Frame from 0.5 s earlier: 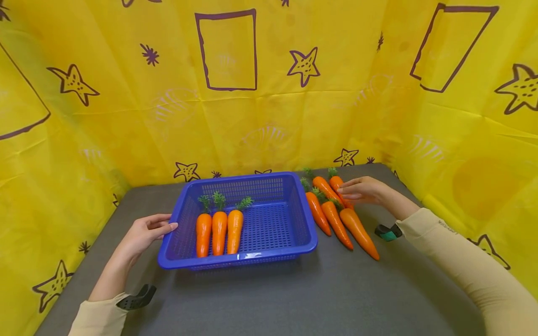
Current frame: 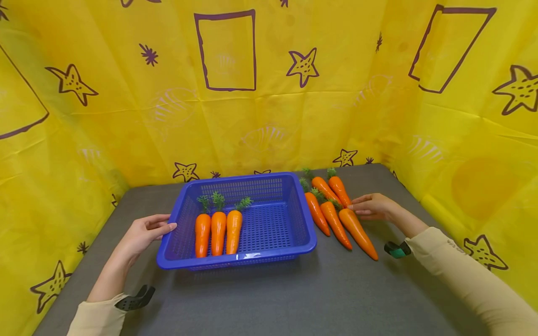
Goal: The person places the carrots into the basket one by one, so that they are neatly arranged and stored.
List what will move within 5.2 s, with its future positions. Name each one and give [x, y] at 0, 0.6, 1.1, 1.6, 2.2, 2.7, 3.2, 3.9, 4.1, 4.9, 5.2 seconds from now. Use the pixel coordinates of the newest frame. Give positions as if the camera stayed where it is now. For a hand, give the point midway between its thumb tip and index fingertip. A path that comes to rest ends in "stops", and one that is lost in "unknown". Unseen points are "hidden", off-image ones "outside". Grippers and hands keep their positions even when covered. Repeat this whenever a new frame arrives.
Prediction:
light orange toy carrot: [358, 232] [358, 233] [358, 233] [356, 227] [353, 210] [336, 201] [313, 199] [285, 199] [281, 200] [255, 215] [252, 220]
right hand: [350, 205] [348, 218] [348, 219] [347, 211] [344, 193] [327, 184] [304, 182] [279, 183] [273, 184] [248, 199] [245, 206]

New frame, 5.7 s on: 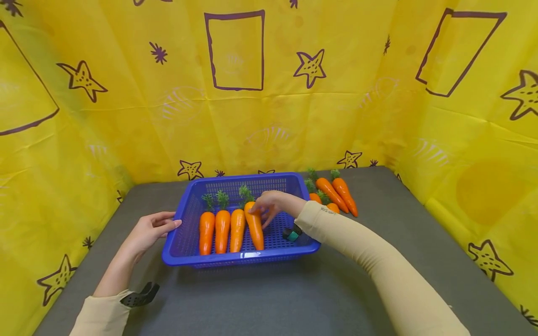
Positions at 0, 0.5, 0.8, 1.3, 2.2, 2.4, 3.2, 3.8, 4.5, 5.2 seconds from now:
orange toy carrot: [333, 208] [333, 208] [333, 208] [333, 208] [333, 208] [333, 208] [333, 208] [333, 208] [336, 227] [335, 227]
right hand: [249, 209] [251, 213] [252, 213] [254, 210] [279, 185] [291, 181] [330, 189] [341, 209] [334, 217] [330, 221]

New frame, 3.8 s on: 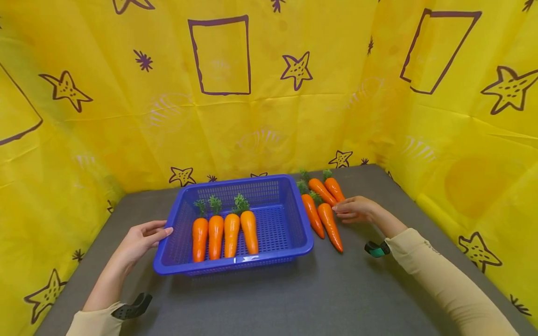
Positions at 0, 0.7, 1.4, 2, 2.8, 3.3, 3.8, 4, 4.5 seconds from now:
orange toy carrot: [330, 226] [329, 227] [327, 227] [333, 222] [333, 202] [318, 196] [296, 194] [288, 195] [270, 201]
right hand: [332, 208] [326, 217] [322, 221] [330, 213] [331, 191] [315, 184] [293, 182] [284, 184] [266, 192]

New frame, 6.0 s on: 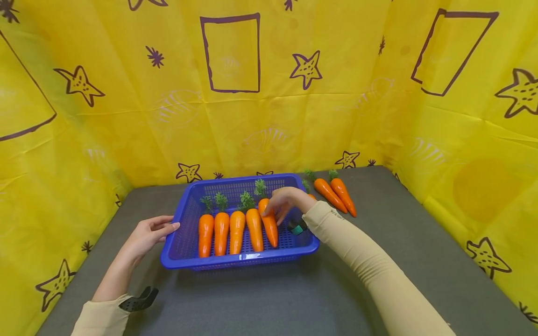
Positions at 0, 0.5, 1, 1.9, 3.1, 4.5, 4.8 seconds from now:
dark orange toy carrot: [312, 197] [312, 197] [312, 197] [312, 197] [312, 197] [321, 217] [320, 214]
right hand: [262, 213] [267, 216] [268, 218] [283, 192] [315, 199] [313, 210] [311, 209]

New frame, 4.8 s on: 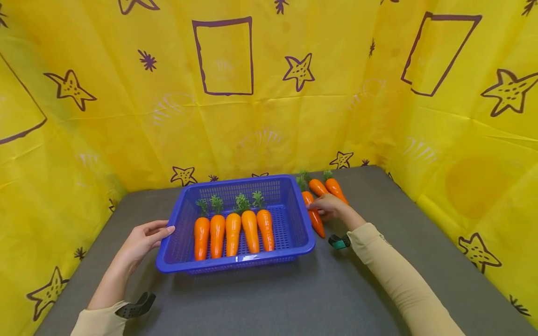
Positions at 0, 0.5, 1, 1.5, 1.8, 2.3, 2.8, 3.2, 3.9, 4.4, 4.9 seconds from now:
dark orange toy carrot: [314, 214] [320, 208] [325, 205] [324, 202] [319, 200] [303, 199] [285, 205] [277, 210] [273, 218] [277, 222] [280, 225]
right hand: [307, 209] [316, 199] [320, 198] [319, 192] [311, 193] [295, 191] [277, 197] [267, 204] [263, 212] [269, 208] [271, 211]

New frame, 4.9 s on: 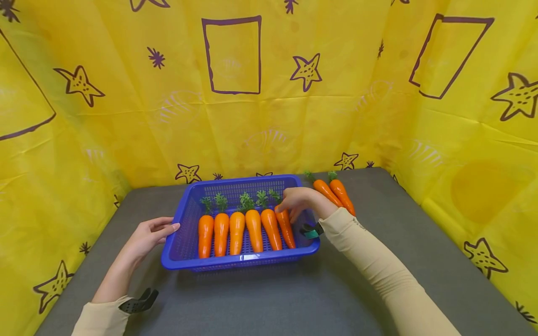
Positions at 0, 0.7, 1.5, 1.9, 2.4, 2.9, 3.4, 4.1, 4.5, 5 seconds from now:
orange toy carrot: [342, 196] [342, 196] [342, 196] [342, 196] [342, 196] [342, 196] [348, 195] [353, 192] [357, 190] [360, 189]
right hand: [275, 210] [285, 191] [314, 180] [333, 179] [346, 187] [344, 194] [342, 197] [351, 193] [349, 191] [345, 187]

